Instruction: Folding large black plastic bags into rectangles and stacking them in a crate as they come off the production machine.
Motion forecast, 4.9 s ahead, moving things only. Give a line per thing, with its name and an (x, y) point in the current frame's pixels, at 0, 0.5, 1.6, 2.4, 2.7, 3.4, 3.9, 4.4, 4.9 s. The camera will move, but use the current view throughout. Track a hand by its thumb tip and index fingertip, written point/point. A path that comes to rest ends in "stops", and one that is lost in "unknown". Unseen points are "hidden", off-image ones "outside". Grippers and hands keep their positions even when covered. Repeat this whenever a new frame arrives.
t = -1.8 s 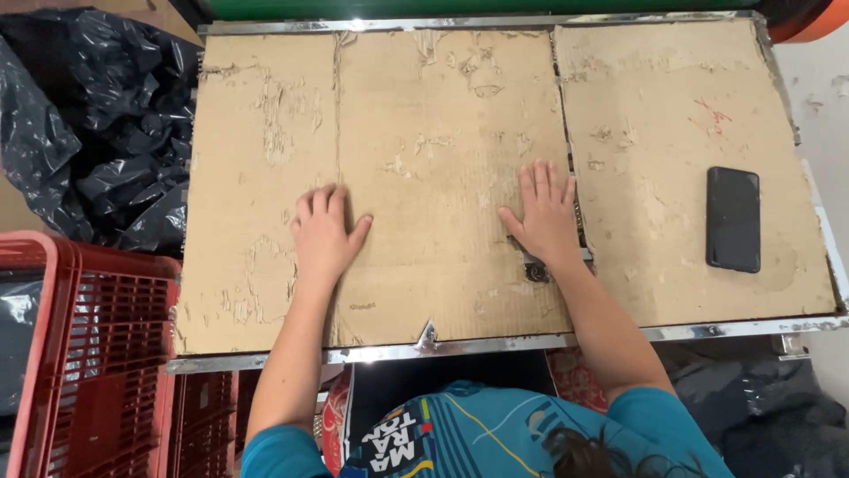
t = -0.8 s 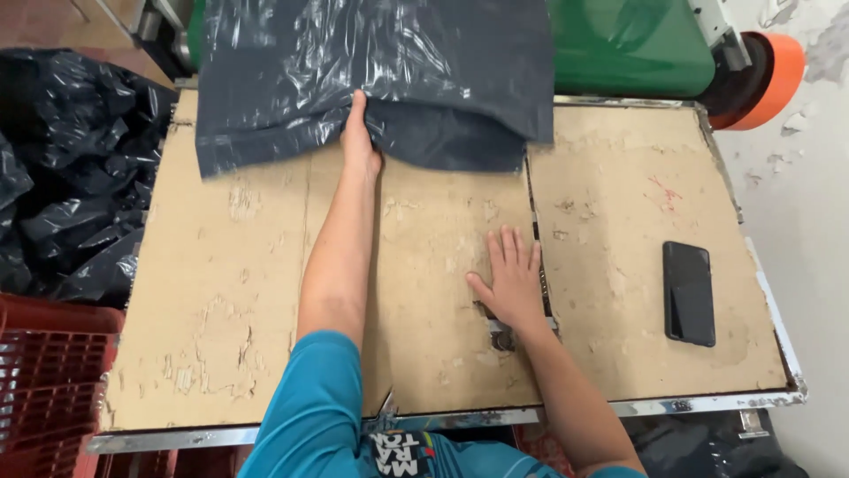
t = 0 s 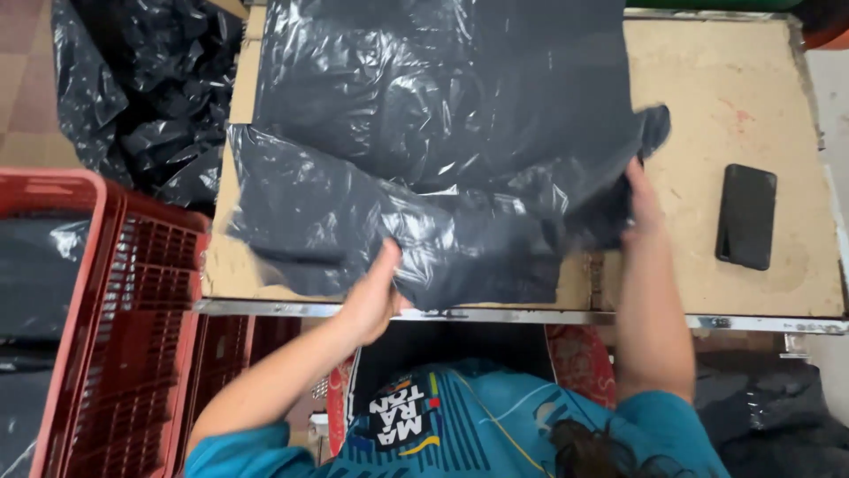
large black plastic bag: (438, 139) (439, 205) (453, 205) (427, 186) (427, 174) (430, 136) (433, 119) stops
left hand: (400, 236)/(423, 243) (297, 240)/(273, 244) (289, 210)/(263, 219) (258, 202)/(246, 212) (242, 210)/(233, 217) (252, 223)/(236, 239) (251, 240)/(249, 221) (232, 246)/(241, 235) (251, 272)/(238, 261)
right hand: (623, 165)/(611, 159) (632, 272)/(638, 243) (628, 258)/(606, 252) (622, 229)/(624, 229) (570, 198)/(607, 175) (575, 193)/(610, 178) (603, 194)/(613, 163) (597, 194)/(615, 177) (594, 193)/(619, 174)

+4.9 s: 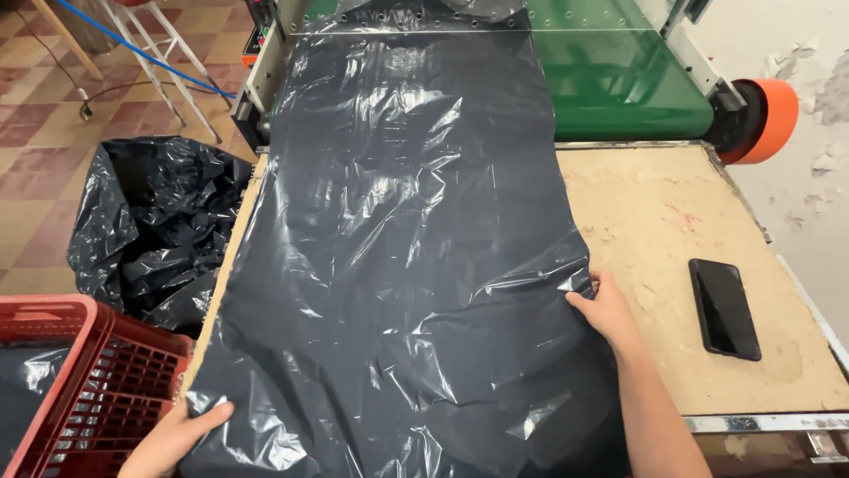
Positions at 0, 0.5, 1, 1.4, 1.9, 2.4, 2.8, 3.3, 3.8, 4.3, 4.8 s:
large black plastic bag: (411, 239) (412, 244) (410, 254) (411, 253) (410, 250) (409, 289) (400, 318) (423, 345) (409, 328) (415, 321) (415, 321)
left hand: (230, 393)/(219, 382) (239, 402)/(239, 406) (223, 328)/(233, 352) (274, 309)/(249, 321) (259, 310)/(251, 314) (212, 450)/(227, 430) (202, 457)/(195, 445) outside outside outside outside
right hand: (569, 295)/(589, 275) (567, 341)/(593, 321) (583, 320)/(597, 312) (557, 321)/(579, 302) (557, 319)/(590, 286) (580, 333)/(610, 333) (608, 441)/(618, 456) (630, 466)/(630, 438) (607, 450)/(635, 417) (519, 387)/(524, 349) (470, 342)/(466, 332)

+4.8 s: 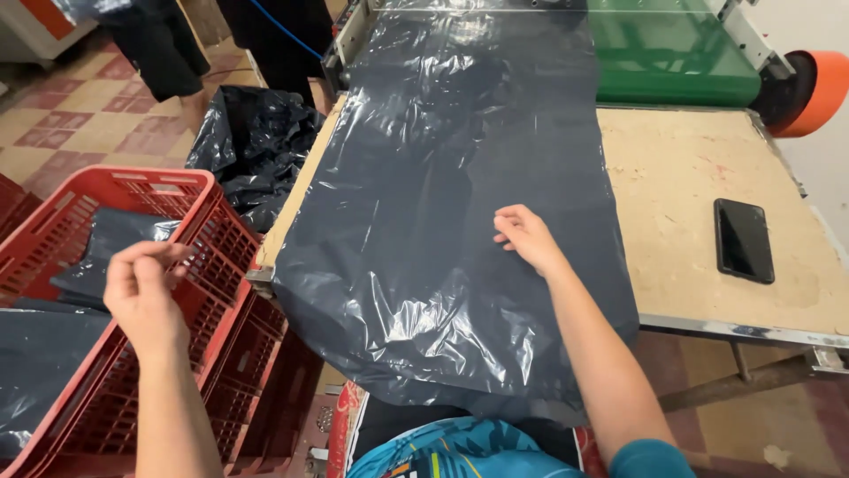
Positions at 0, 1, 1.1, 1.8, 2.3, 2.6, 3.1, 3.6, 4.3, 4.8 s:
large black plastic bag: hidden (365, 98) (368, 133) (457, 219) (453, 215) (454, 212) (460, 228) (485, 217) (481, 164) (480, 162)
left hand: (147, 255)/(164, 249) (285, 220)/(337, 226) (269, 226)/(323, 227) (292, 258)/(301, 254) (287, 257)/(276, 251) (281, 286)/(270, 297) (288, 288)/(290, 299) (195, 310)/(195, 315) (407, 121)/(396, 102) (393, 72)/(398, 72)
right hand: (498, 220)/(496, 218) (521, 182)/(501, 192) (559, 200)/(547, 202) (613, 278)/(614, 270) (621, 287)/(647, 281) (634, 317)/(650, 331) (614, 330)/(624, 318) outside (561, 101)/(589, 115) (568, 93)/(579, 94)

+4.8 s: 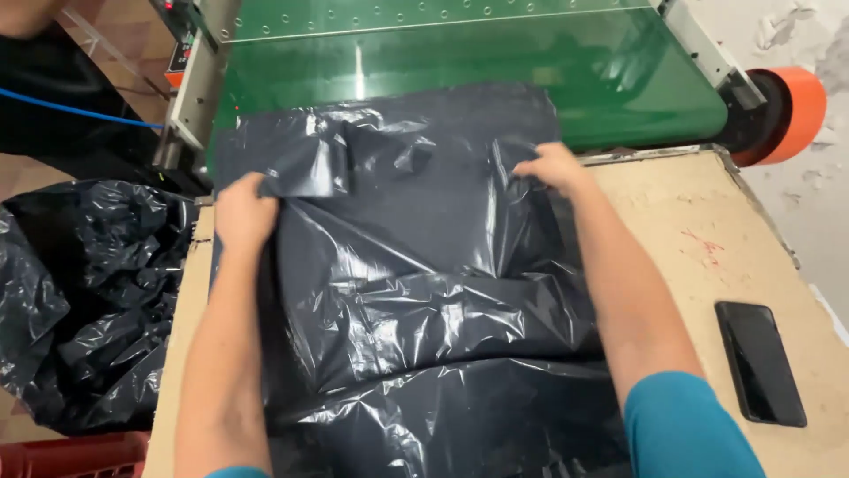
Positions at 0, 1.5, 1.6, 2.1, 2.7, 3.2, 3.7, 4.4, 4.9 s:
large black plastic bag: (418, 292) (407, 286) (402, 290) (408, 351) (423, 416) (426, 394) (400, 346) (410, 282) (405, 282)
left hand: (262, 191)/(270, 186) (297, 202)/(268, 174) (267, 207)/(233, 187) (201, 382)/(188, 345) outside/(266, 477) (238, 468)/(256, 428) (176, 207)/(163, 195) (421, 278)/(419, 244) (418, 346)/(409, 312)
right hand: (512, 172)/(524, 168) (456, 187)/(458, 152) (472, 184)/(475, 147) (550, 307)/(545, 281) outside/(646, 410) (644, 343)/(620, 328) (585, 182)/(599, 179) (429, 227)/(425, 196) (426, 309)/(418, 274)

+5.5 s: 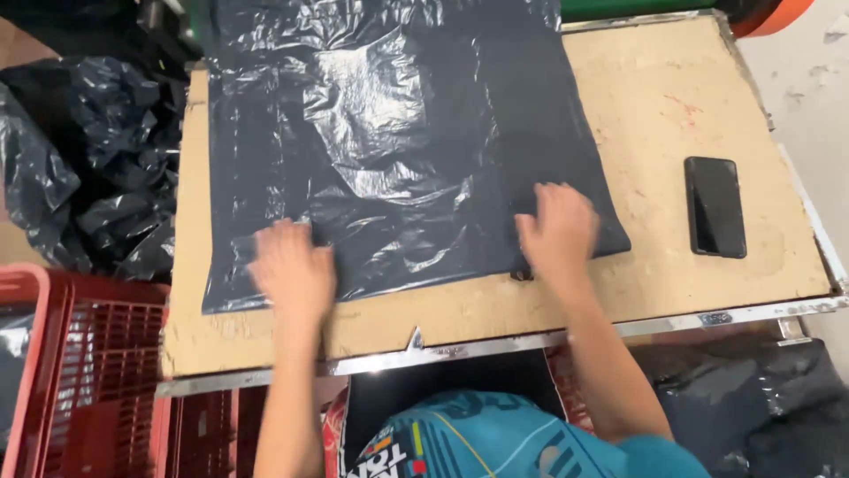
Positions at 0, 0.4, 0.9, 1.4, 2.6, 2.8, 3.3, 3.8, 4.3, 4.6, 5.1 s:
large black plastic bag: (405, 139) (401, 153) (398, 164) (389, 158) (389, 182) (391, 178) (401, 186) (398, 183) (398, 186) (409, 185) (404, 179)
left hand: (325, 248)/(302, 224) (208, 290)/(225, 288) (219, 302)/(211, 294) (190, 273)/(222, 272) (206, 359)/(190, 351) (201, 351)/(194, 344) (202, 360)/(197, 348) (207, 368)/(198, 352) (251, 351)/(232, 333) (429, 339)/(406, 293) (347, 237)/(324, 198)
right hand: (521, 211)/(537, 185) (579, 254)/(600, 255) (585, 245)/(596, 248) (609, 232)/(621, 239) (612, 283)/(619, 256) (617, 276)/(626, 251) (629, 303)/(629, 299) (635, 300)/(639, 299) (627, 295)/(623, 300) (423, 351)/(425, 300) (494, 230)/(505, 187)

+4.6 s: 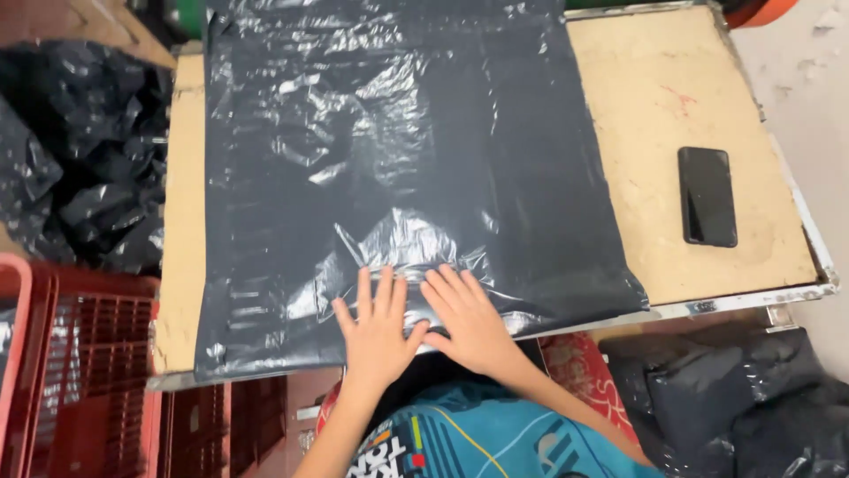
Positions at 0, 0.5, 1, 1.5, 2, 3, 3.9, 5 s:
large black plastic bag: (405, 173) (399, 167) (393, 159) (393, 145) (392, 152) (394, 156) (400, 144) (411, 222)
left hand: (425, 326)/(402, 281) (342, 225)/(319, 186) (317, 128)/(283, 105) (334, 88)/(307, 65) (375, 103)/(366, 78) (367, 50)/(340, 49) (244, 40)/(197, 36) (224, 166)/(232, 156)
right hand: (420, 338)/(422, 287) (489, 218)/(501, 175) (474, 110)/(491, 75) (512, 22)/(558, 4) (514, 17)/outside outside (517, 21)/(567, 8) (576, 133)/(557, 126)

